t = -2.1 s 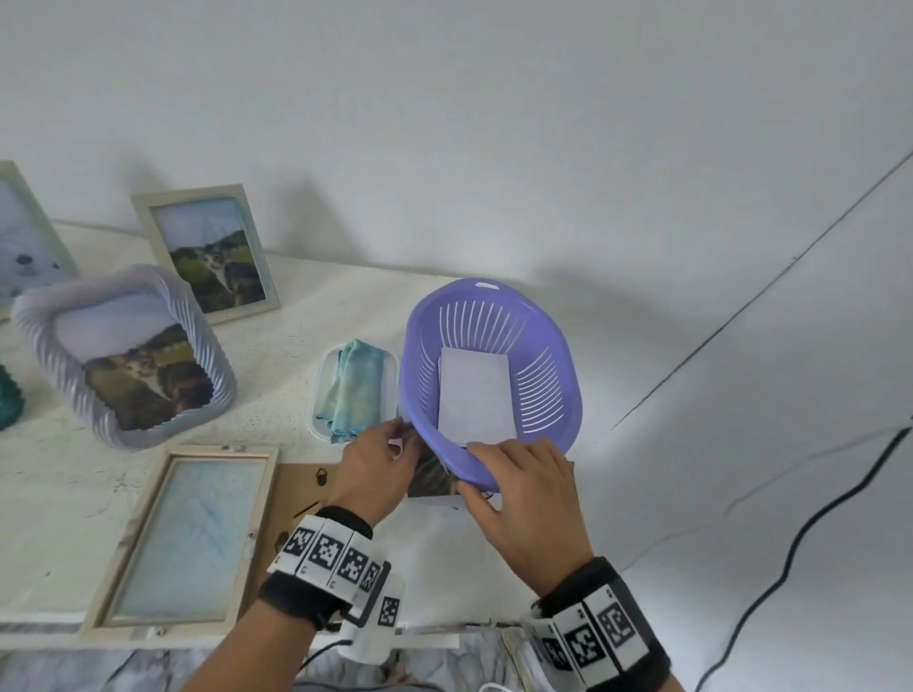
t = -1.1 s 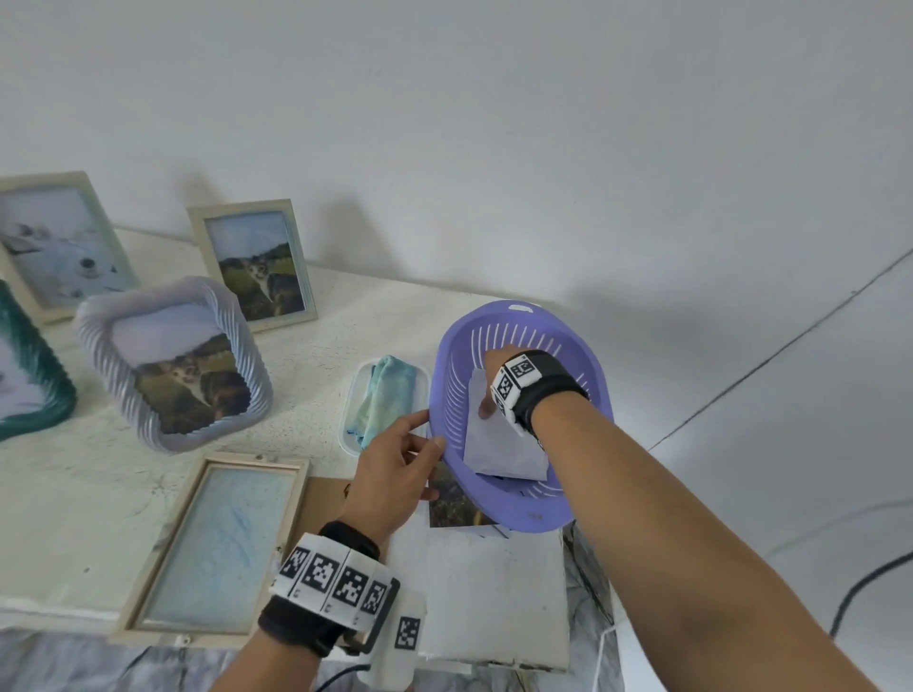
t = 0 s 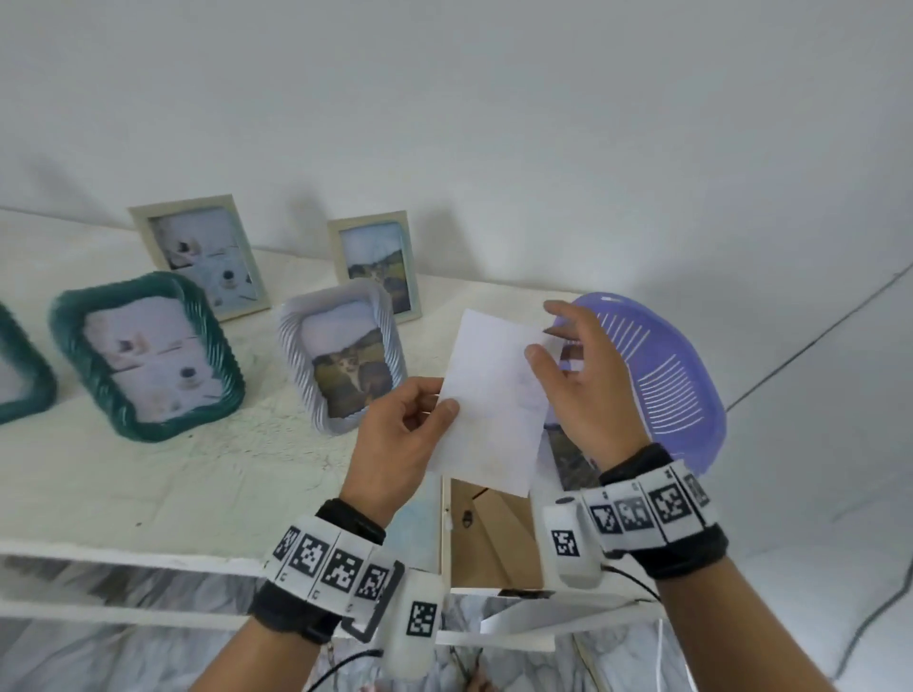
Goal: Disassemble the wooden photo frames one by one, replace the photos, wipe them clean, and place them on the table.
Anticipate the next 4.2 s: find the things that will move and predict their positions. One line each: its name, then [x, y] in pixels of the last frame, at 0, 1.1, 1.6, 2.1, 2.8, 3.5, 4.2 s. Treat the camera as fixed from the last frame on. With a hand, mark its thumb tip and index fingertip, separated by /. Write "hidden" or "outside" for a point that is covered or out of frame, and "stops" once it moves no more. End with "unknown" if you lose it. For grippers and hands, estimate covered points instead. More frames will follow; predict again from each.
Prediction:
collage photo print with white back: [495, 402] [391, 511] [388, 510] [388, 510] hidden hidden hidden
brown backing board with stand: [494, 537] [494, 537] [478, 518] [454, 503] [384, 513] stops
left hand: [447, 403]/[453, 390] [334, 518]/[343, 482] stops
right hand: [533, 349]/[540, 314] [422, 496]/[434, 482] [475, 524]/[496, 494] [453, 511]/[467, 487] [406, 505]/[400, 486] [431, 524]/[428, 516] [429, 523]/[436, 514]

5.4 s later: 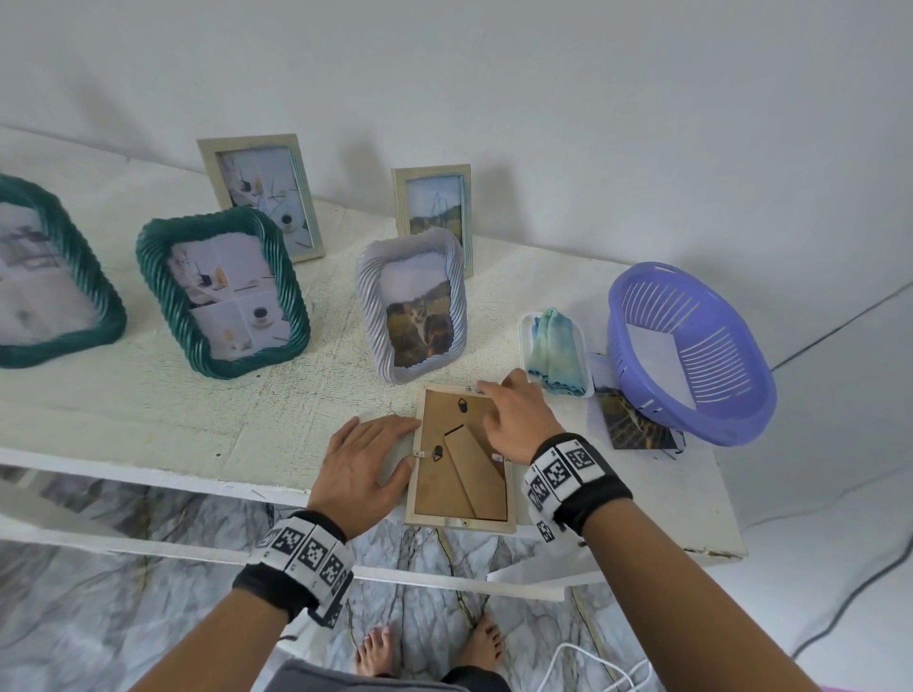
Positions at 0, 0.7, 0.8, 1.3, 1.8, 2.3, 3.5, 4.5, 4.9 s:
collage photo print with white back: hidden hidden hidden hidden hidden [559, 468] [426, 447] stops
light wooden photo frame: [462, 458] [462, 458] [462, 458] [458, 456] [456, 457] [559, 470] [424, 447] stops
blue-green cloth: [555, 352] [555, 352] [555, 352] [555, 352] [555, 352] [555, 352] [543, 329] [449, 410] [453, 418]
left hand: [409, 457]/[417, 426] [410, 456]/[416, 425] [410, 456]/[416, 424] [411, 456]/[416, 424] [414, 433]/[426, 405] [493, 430]/[508, 423] [378, 393]/[376, 361] [399, 392]/[384, 343] [388, 396]/[372, 346]
right hand: [490, 413]/[477, 380] [489, 424]/[472, 387] [470, 444]/[477, 387] [452, 504]/[472, 425] [473, 466]/[490, 422] [597, 442]/[591, 422] [538, 328]/[552, 327] [466, 451]/[457, 412] [461, 440]/[459, 417]

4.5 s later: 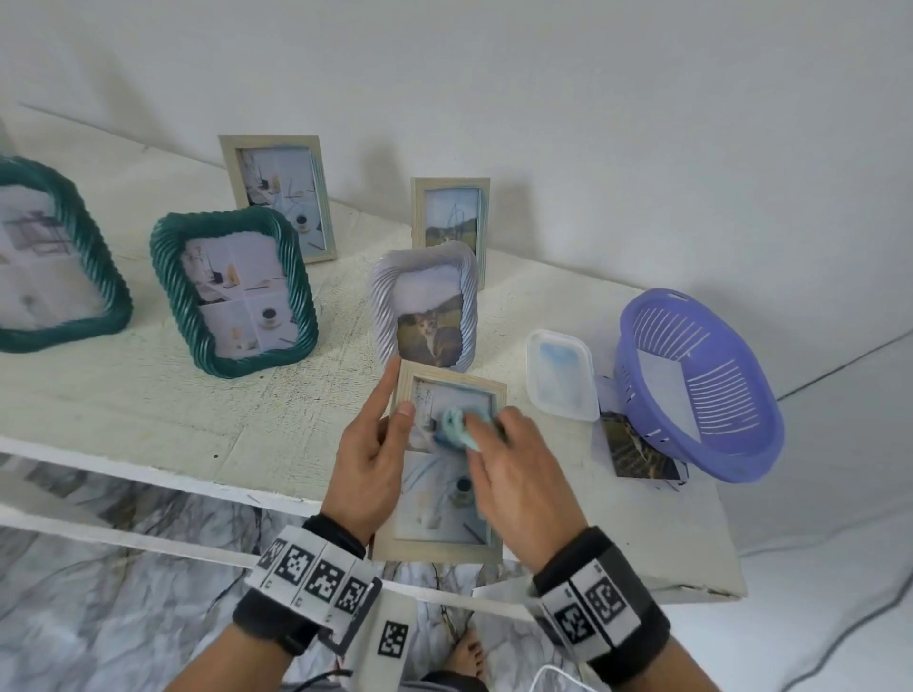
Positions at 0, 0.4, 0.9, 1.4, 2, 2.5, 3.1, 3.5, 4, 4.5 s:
collage photo print with white back: [442, 468] [436, 468] [445, 472] [431, 460] [438, 446] [432, 452] [431, 451] [426, 452] [432, 464] [440, 474]
light wooden photo frame: [442, 465] [436, 467] [445, 471] [435, 456] [434, 457] [435, 467] [434, 451] [429, 453] [433, 464] [440, 470]
blue-green cloth: [456, 429] [461, 438] [474, 427] [436, 433] [402, 509] [421, 498] [454, 451] [448, 447] [452, 434] [454, 457]
left hand: [407, 407]/[395, 356] [395, 411]/[382, 358] [407, 410]/[396, 358] [393, 396]/[386, 347] [385, 394]/[385, 349] [385, 405]/[382, 360] [379, 393]/[367, 346] [375, 395]/[361, 347] [376, 403]/[363, 354] [385, 408]/[374, 360]
right hand: [470, 471]/[464, 430] [467, 460]/[465, 436] [477, 424]/[474, 410] [439, 449]/[433, 428] [422, 532]/[405, 512] [450, 500]/[428, 490] [466, 472]/[460, 450] [464, 460]/[458, 442] [464, 450]/[454, 424] [477, 471]/[457, 447]

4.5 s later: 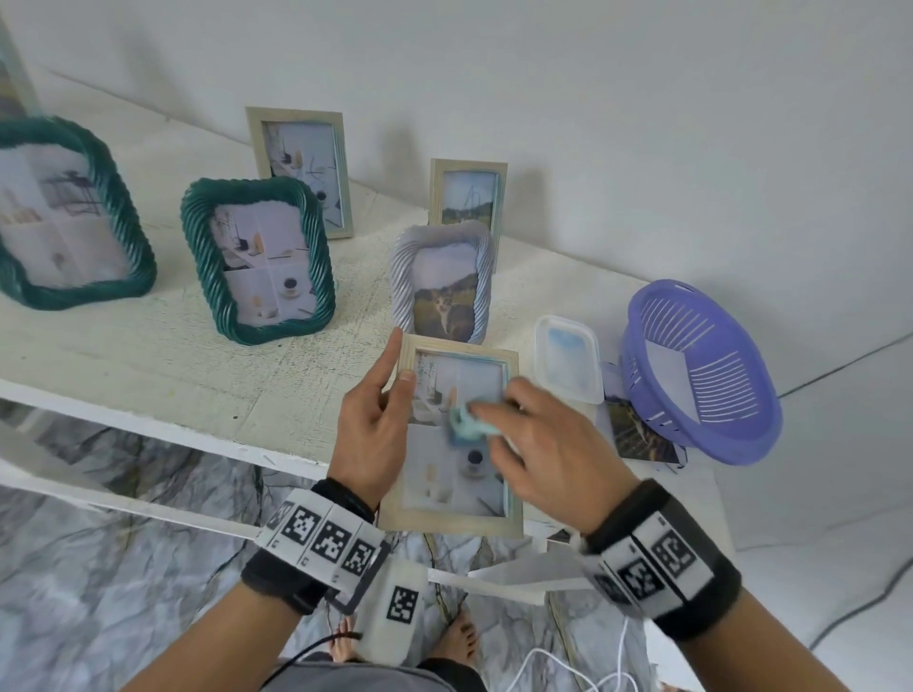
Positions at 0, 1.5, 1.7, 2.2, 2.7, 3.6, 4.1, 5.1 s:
collage photo print with white back: [454, 439] [496, 410] [508, 407] [559, 394] [572, 406] [597, 429] [439, 345] outside
light wooden photo frame: [454, 435] [495, 413] [507, 409] [558, 396] [588, 388] [596, 431] [440, 346] outside
blue-green cloth: [469, 422] [563, 342] [562, 344] [581, 359] stops
left hand: [404, 374]/[394, 328] [437, 364]/[430, 323] [454, 362]/[444, 323] [516, 340]/[497, 333] [622, 362]/[587, 389] [515, 330]/[558, 392] [301, 226]/[401, 312] outside
right hand: [491, 435]/[471, 414] [549, 359]/[573, 329] [547, 363]/[572, 334] [617, 366]/[588, 365] [591, 411]/[599, 371] [652, 377]/[598, 376] [502, 271]/[465, 275] outside

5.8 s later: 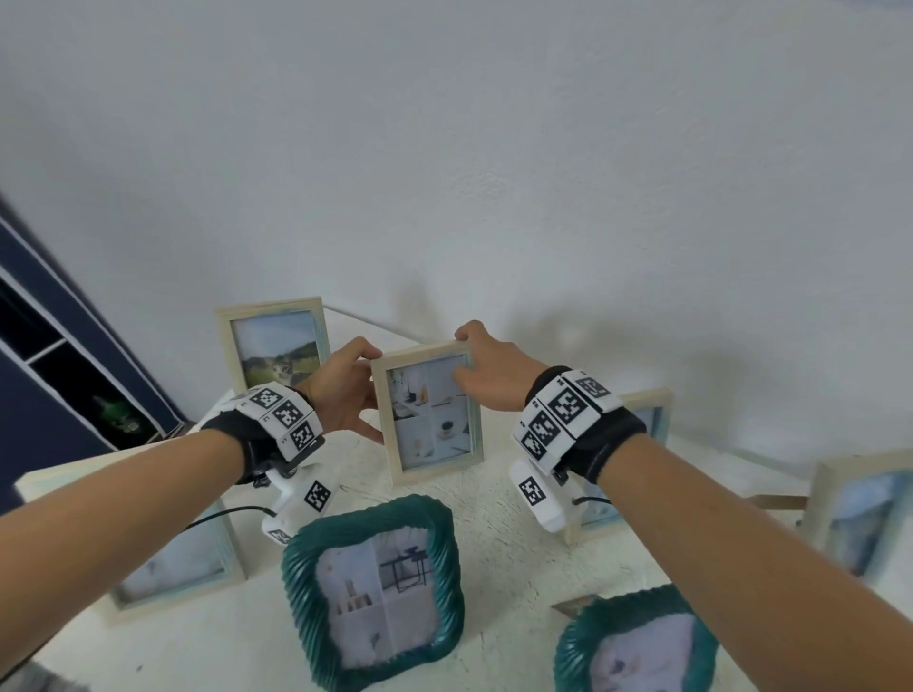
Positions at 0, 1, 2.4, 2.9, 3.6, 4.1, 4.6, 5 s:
collage photo print with white back: [431, 412] [460, 440] stops
light wooden photo frame: [429, 412] [457, 439] stops
light wooden photo frame: [622, 471] [622, 471] outside outside outside outside outside outside
left hand: [384, 356]/[409, 383] [582, 384]/[559, 380] outside outside outside outside outside outside
right hand: [457, 367]/[456, 340] [647, 370]/[643, 359] outside outside outside outside outside outside

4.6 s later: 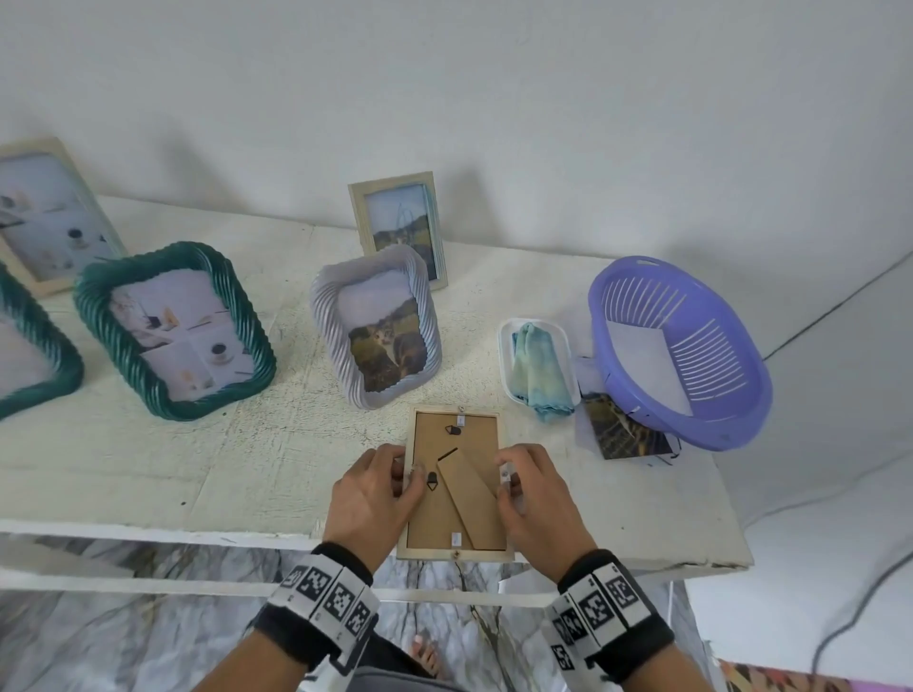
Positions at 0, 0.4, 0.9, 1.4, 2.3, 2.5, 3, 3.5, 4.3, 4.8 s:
brown backing board with stand: [455, 481] [455, 481] [455, 481] [455, 481] [455, 481] [455, 481] [455, 481] [450, 479] [547, 497] [528, 484]
left hand: [421, 468]/[410, 464] [423, 462]/[407, 448] [409, 463]/[406, 451] [410, 465]/[406, 452] [416, 465]/[406, 446] [415, 467]/[406, 445] [411, 463]/[403, 443] [412, 459]/[403, 438] [395, 477]/[395, 455] [392, 479]/[393, 459]
right hand: [501, 489]/[492, 468] [489, 443]/[494, 426] [458, 412]/[474, 404] [459, 417]/[461, 409] [458, 422]/[459, 401] [437, 514]/[458, 525] [450, 568]/[451, 560] [444, 536]/[470, 493] [546, 526]/[577, 502] [481, 504]/[499, 473]

